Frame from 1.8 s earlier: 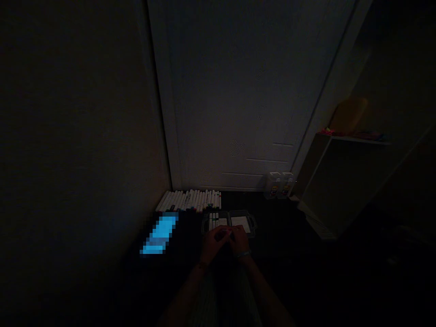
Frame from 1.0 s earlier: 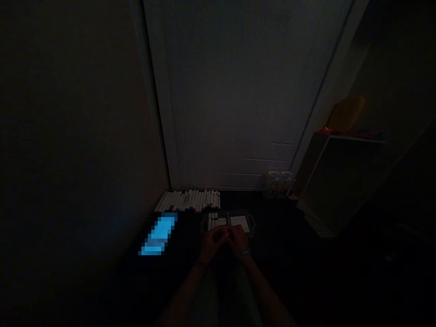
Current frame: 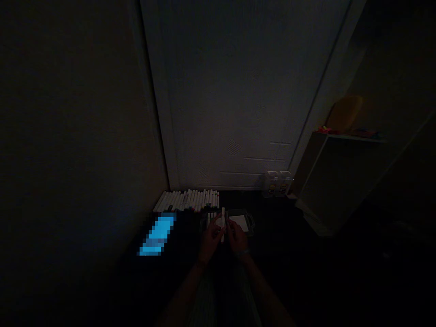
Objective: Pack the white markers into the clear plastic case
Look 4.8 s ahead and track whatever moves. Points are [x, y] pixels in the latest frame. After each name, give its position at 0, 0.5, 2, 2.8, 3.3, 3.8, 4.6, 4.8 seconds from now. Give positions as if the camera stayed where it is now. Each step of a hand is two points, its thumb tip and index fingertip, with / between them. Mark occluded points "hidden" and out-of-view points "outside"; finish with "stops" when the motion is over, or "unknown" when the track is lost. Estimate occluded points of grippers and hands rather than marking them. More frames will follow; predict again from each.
right hand: [230, 228]/[228, 221] [230, 229]/[226, 225] [230, 230]/[226, 227] [229, 231]/[225, 227] [229, 231]/[225, 228] [228, 232]/[225, 227] [220, 242]/[220, 227] [221, 241]/[219, 228]

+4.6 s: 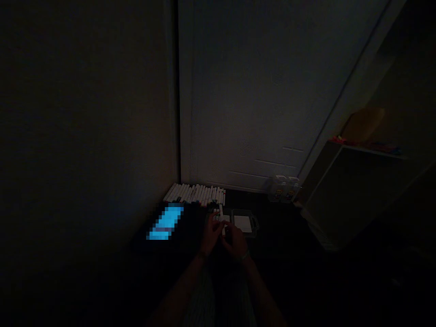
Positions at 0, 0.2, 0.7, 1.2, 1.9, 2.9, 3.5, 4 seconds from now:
right hand: [224, 239]/[225, 224] [225, 237]/[224, 225] [225, 238]/[225, 221] [225, 238]/[226, 221] [225, 236]/[223, 223] [233, 228]/[232, 222] [224, 236]/[222, 226] [224, 235]/[222, 227]

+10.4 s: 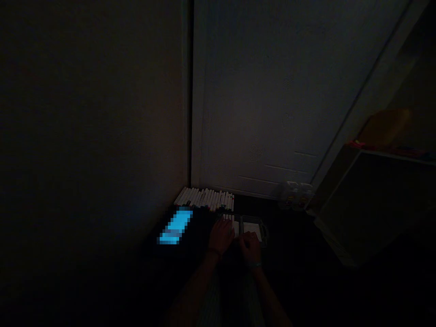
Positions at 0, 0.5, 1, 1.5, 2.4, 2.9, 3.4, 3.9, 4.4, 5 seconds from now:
left hand: [233, 229]/[234, 221] [235, 232]/[237, 223] [233, 233]/[236, 225] [234, 230]/[234, 221] [232, 229]/[232, 219] [232, 229]/[231, 220] [232, 229]/[231, 221] [233, 228]/[231, 220] [229, 228]/[232, 220] [222, 223]/[223, 219]
right hand: [242, 237]/[239, 241] [245, 235]/[244, 229] [243, 237]/[241, 227] [244, 234]/[242, 228] [232, 207]/[233, 202] [232, 209]/[234, 203] [233, 211]/[233, 203] [283, 208]/[287, 204] [239, 206]/[239, 201] [237, 211]/[239, 204]

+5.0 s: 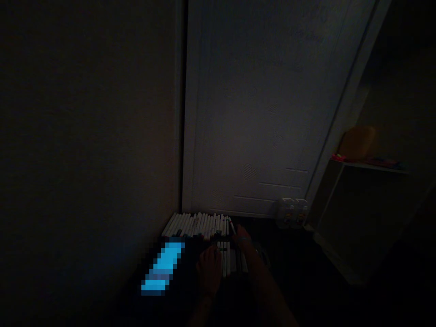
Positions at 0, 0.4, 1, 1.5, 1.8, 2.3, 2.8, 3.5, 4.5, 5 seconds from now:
white marker: [232, 227] [240, 225] [245, 255] [239, 262] [237, 260] [239, 259] [235, 265] [240, 256] [235, 260] [232, 263]
left hand: [220, 254]/[221, 249] [219, 255]/[221, 249] [229, 261]/[233, 249] [225, 262]/[230, 256] [222, 256]/[224, 256] [229, 260]/[232, 250] [229, 259]/[232, 247] [230, 260]/[233, 246] [226, 260]/[230, 250] [227, 261]/[231, 250]
right hand: [235, 236]/[236, 228] [243, 227]/[242, 223] [257, 259]/[251, 255] [254, 260]/[245, 260] [248, 264]/[242, 260] [251, 263]/[245, 257] [242, 272]/[238, 263] [247, 265]/[243, 256] [239, 272]/[235, 263] [236, 276]/[232, 265]

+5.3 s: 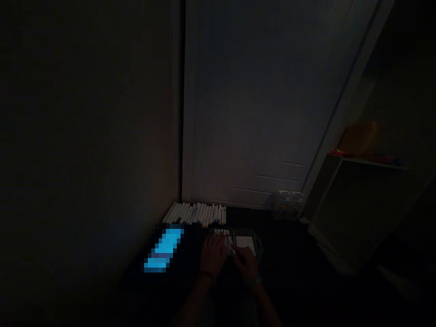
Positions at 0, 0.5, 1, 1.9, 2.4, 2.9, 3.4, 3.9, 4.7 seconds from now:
left hand: [224, 246]/[228, 236] [227, 247]/[231, 238] [218, 240]/[221, 242] [222, 243]/[224, 244] [223, 242]/[224, 245] [221, 241]/[222, 241] [224, 242]/[223, 245] stops
right hand: [235, 255]/[233, 245] [247, 247]/[243, 243] stops

